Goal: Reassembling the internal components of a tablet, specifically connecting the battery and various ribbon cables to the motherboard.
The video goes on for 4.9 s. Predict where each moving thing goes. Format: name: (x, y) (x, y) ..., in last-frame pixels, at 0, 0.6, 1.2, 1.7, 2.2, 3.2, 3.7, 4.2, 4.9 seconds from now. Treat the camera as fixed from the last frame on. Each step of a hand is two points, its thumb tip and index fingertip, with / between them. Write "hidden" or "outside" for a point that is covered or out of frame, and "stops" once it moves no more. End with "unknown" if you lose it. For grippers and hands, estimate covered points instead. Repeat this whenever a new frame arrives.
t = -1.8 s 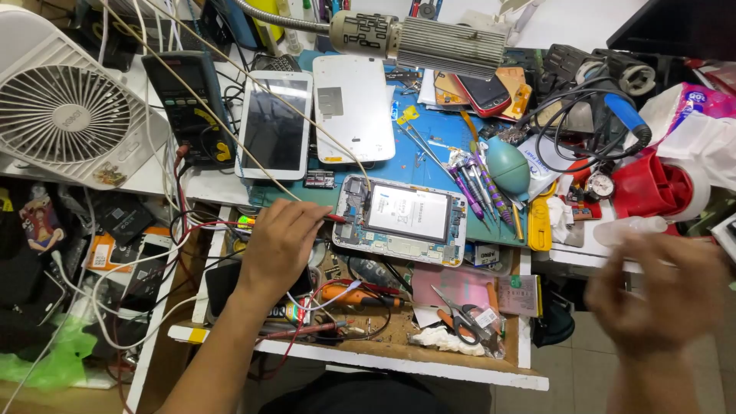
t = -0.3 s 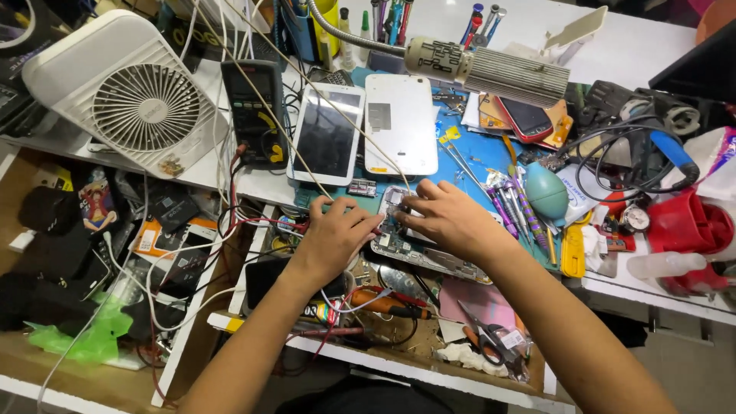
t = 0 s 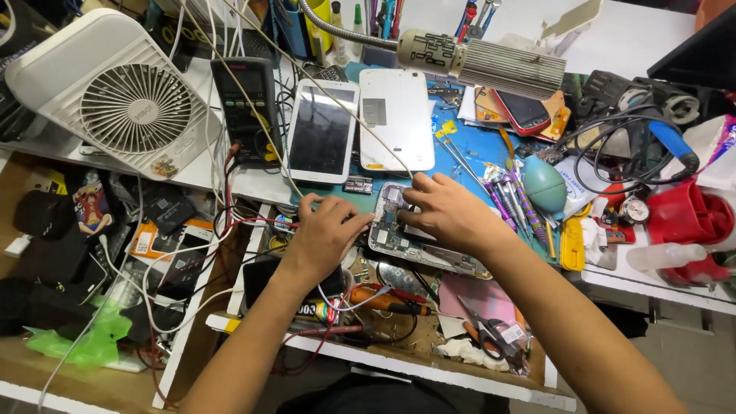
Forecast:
metal tweezers: (460, 160) (460, 160) (460, 160) (460, 160) (460, 160) (460, 160) (449, 147) (493, 149) (443, 225)
beige charging cable with black plug: (339, 102) (348, 104) (341, 120) (341, 120) (350, 130) (352, 137) stops
red clip test lead: (363, 229) hidden hidden hidden hidden (288, 225) stops
left hand: (364, 226)/(368, 219) (356, 225)/(361, 215) (367, 223)/(366, 216) (339, 226)/(340, 218) (376, 238)/(377, 227) (399, 227)/(396, 228) stops
right hand: (415, 214)/(406, 217) (416, 216)/(418, 223) (380, 222)/(376, 215) (365, 210)/(361, 213) (428, 213)/(420, 213) (509, 196)/(506, 193) (463, 164)/(457, 161) (512, 174)/(501, 155) (457, 224)/(454, 223)

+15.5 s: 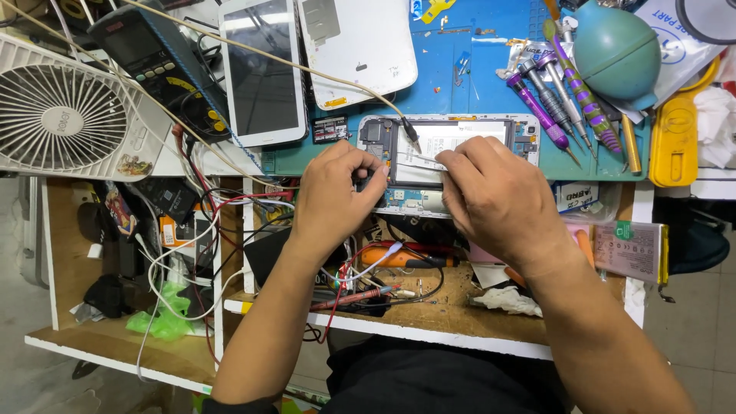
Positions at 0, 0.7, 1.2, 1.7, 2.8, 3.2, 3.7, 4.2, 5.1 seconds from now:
metal tweezers: (423, 164) (413, 180) (410, 179) (407, 179) (413, 165) (412, 160) (411, 163) (411, 164) (409, 179)
right hand: (446, 169)/(443, 163) (436, 183)/(435, 181) (432, 186)/(434, 184) (430, 189)/(431, 186) (438, 161)/(436, 166) (438, 164)/(438, 166) (435, 166)/(440, 171) (435, 162)/(441, 171) (438, 193)/(428, 179)

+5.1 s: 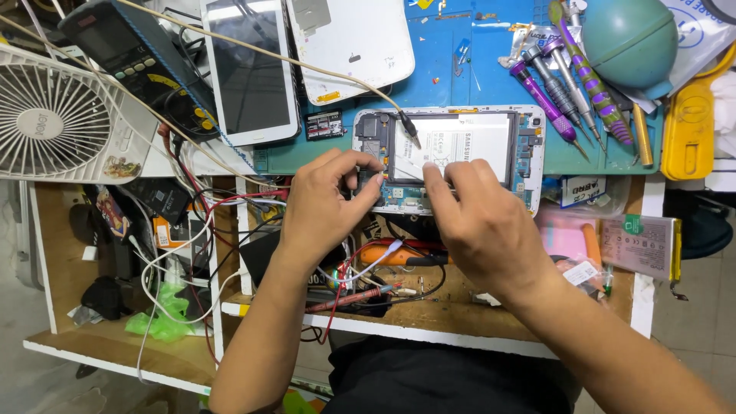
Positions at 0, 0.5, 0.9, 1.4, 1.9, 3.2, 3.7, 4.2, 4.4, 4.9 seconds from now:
metal tweezers: (411, 176) (405, 182) (403, 182) (402, 180) (409, 167) (389, 168) (390, 166) (408, 180) stops
right hand: (441, 190)/(430, 175) (416, 204)/(422, 187) (411, 204)/(420, 187) (410, 206)/(420, 186) (439, 162)/(438, 180) (422, 150)/(420, 165) (436, 156)/(427, 164) (440, 181)/(434, 180) (429, 191)/(428, 185) (425, 195)/(425, 186)

